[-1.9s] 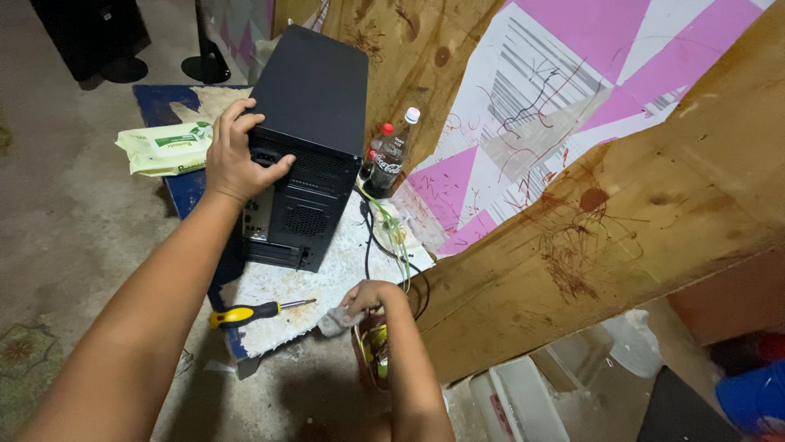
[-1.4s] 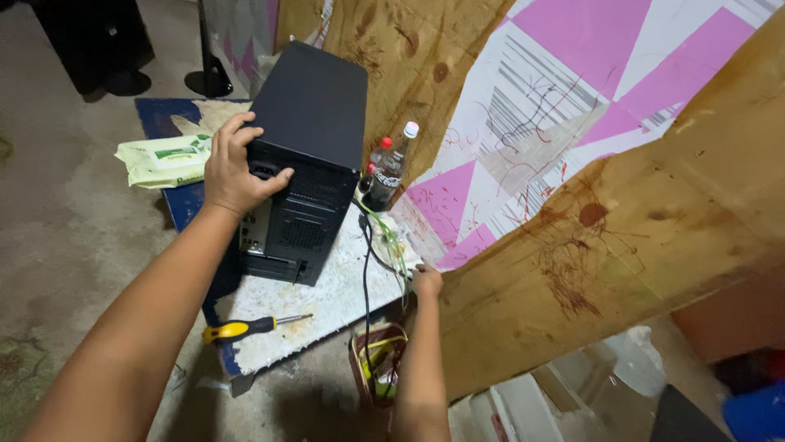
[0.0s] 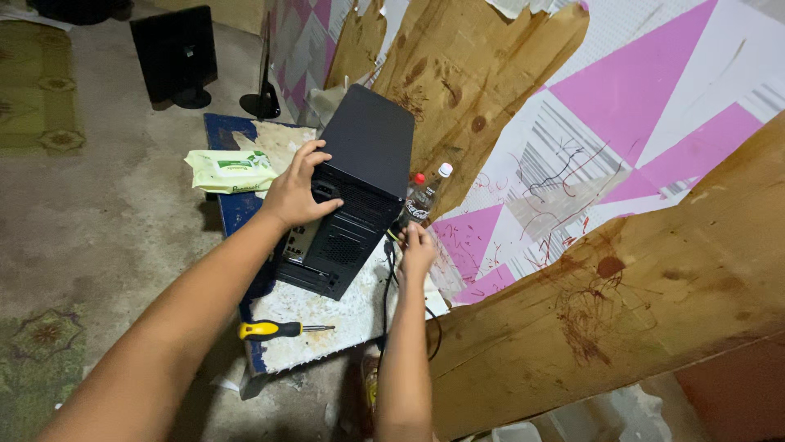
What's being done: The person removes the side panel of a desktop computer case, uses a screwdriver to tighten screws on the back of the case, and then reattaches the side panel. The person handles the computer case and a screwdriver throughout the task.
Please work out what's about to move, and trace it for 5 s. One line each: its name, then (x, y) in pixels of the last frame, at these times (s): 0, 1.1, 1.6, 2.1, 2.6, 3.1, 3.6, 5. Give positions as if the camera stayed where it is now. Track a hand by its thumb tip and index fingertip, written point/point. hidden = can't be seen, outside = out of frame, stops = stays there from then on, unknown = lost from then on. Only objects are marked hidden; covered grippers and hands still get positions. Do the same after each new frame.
small case screw: (406, 228) hidden (399, 229) (397, 227) (395, 234) stops
right hand: (413, 228)/(410, 225) (400, 203)/(401, 201) (398, 231)/(401, 226) (395, 229)/(398, 225) (400, 237)/(406, 236) (394, 234)/(398, 231) (392, 235)/(393, 232) (387, 230)/(390, 232)

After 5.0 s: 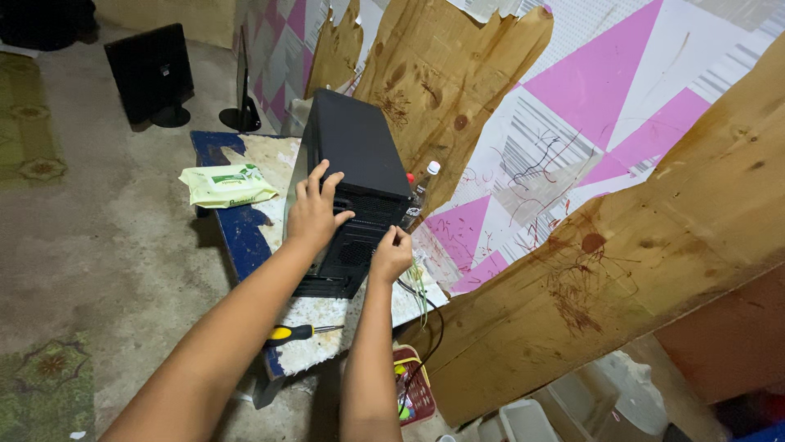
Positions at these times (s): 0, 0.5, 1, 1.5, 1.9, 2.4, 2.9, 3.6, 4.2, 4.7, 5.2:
right hand: (393, 227)/(396, 229) (394, 226)/(399, 228) (393, 228)/(397, 229) (394, 226)/(395, 232) (392, 227)/(396, 230) (391, 225)/(396, 235) (396, 224)/(384, 230) (354, 236)/(387, 216) (356, 232)/(386, 218) (394, 228)/(399, 233) (395, 223)/(396, 234)

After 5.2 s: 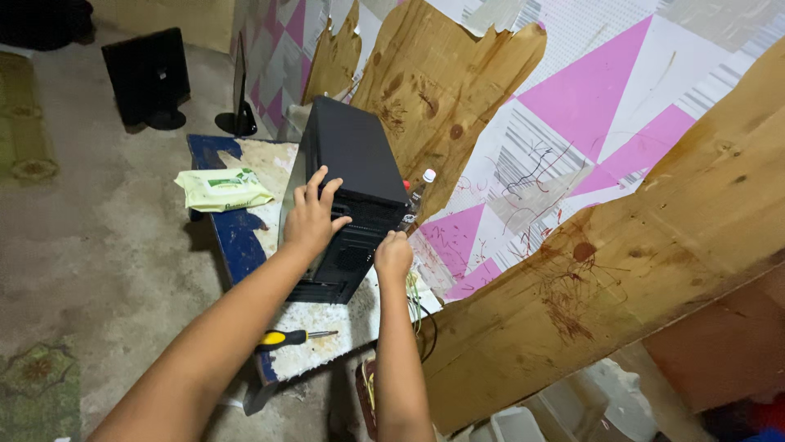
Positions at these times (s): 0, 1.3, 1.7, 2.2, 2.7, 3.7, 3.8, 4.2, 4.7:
yellow and black screwdriver: (292, 338) (303, 339) (379, 312) (398, 288) (396, 287) (402, 279) (400, 281) (397, 284) (400, 277)
right hand: (392, 228)/(392, 239) (299, 322)/(298, 329) (370, 309)/(397, 283) (384, 297)/(407, 285) (384, 294)/(403, 283) (412, 273)/(391, 274) (413, 273)/(392, 275) (385, 283)/(394, 284) (394, 281)/(405, 282)

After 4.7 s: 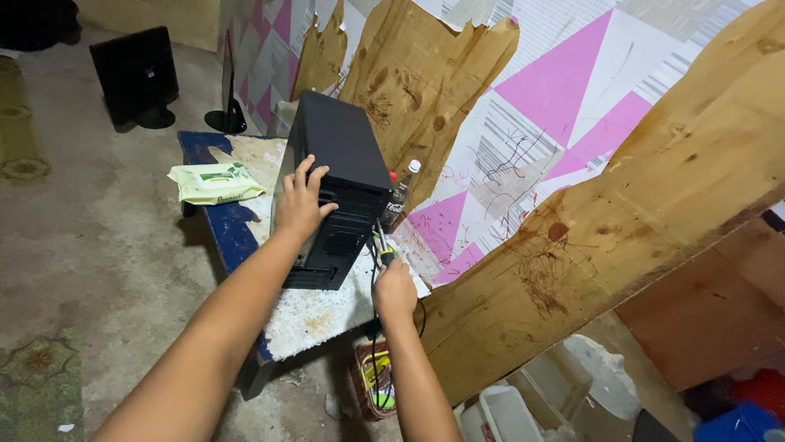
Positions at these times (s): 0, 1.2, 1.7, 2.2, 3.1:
right hand: (383, 266)/(393, 267) (383, 265)/(387, 271) (387, 258)/(376, 268) (380, 264)/(365, 260) (382, 265)/(393, 262)

